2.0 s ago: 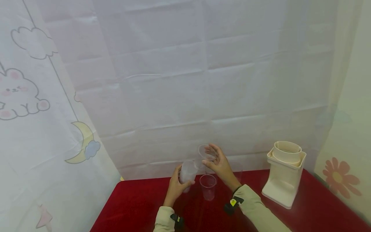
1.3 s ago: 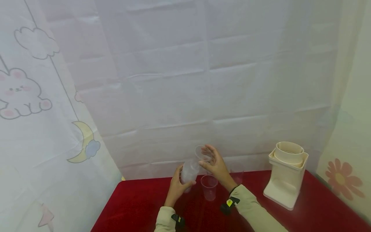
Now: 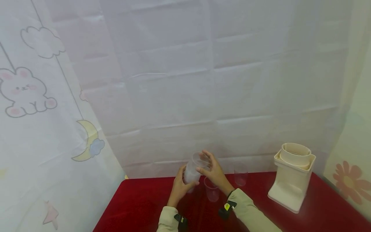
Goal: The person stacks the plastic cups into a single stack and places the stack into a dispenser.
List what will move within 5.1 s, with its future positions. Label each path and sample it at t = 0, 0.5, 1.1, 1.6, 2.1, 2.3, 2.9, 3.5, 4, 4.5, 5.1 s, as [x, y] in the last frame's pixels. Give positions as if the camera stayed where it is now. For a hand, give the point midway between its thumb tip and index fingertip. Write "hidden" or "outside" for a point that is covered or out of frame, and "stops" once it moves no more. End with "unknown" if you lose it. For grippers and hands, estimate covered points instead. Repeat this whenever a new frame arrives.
right hand: [204, 160] [204, 162] [202, 164] [201, 167] [201, 168] [203, 167] [207, 166] [216, 164] [222, 165] [224, 169] [227, 175]

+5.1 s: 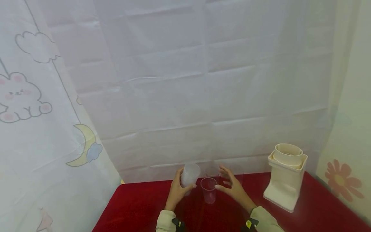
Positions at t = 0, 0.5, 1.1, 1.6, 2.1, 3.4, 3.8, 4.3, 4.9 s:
clear plastic cup: [209, 190] [209, 190] [209, 190] [209, 190] [208, 189] [209, 190] [209, 189] [210, 187] [212, 181]
right hand: [223, 176] [221, 180] [218, 183] [215, 183] [213, 183] [214, 183] [214, 183] [216, 181] [219, 176]

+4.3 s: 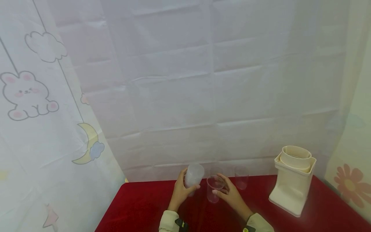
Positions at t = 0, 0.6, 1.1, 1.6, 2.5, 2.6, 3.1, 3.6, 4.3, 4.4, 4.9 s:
clear plastic cup: [214, 188] [216, 182] [217, 178] [218, 176] [218, 172] [219, 172] [219, 168] [220, 165] [220, 162] stops
right hand: [220, 182] [223, 177] [224, 173] [225, 172] [228, 168] [228, 167] [228, 163] [229, 162] [228, 159] stops

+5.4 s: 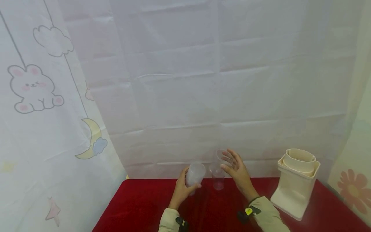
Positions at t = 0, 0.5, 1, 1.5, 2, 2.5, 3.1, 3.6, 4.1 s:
clear plastic cup: [220, 162] [218, 160] [215, 161] [212, 158] [209, 158] [206, 160] [203, 162] stops
right hand: [230, 158] [226, 157] [224, 156] [219, 154] [216, 154] [213, 156] [210, 159] [209, 160] [208, 161]

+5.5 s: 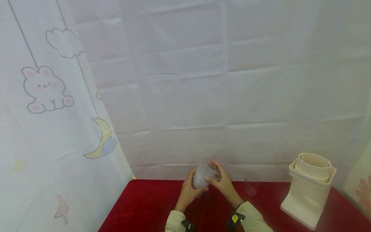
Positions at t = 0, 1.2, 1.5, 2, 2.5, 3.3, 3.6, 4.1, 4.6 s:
right hand: [213, 170] [213, 172] [215, 171] [220, 169] [225, 169] [234, 169] [236, 168] [242, 167] [246, 166]

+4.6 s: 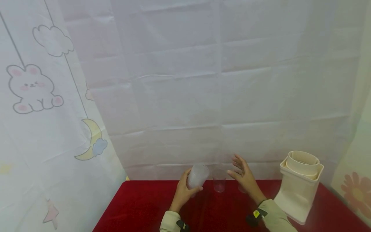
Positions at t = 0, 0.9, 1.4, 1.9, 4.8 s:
right hand: [237, 164] [244, 161] [248, 161] [253, 162] unknown

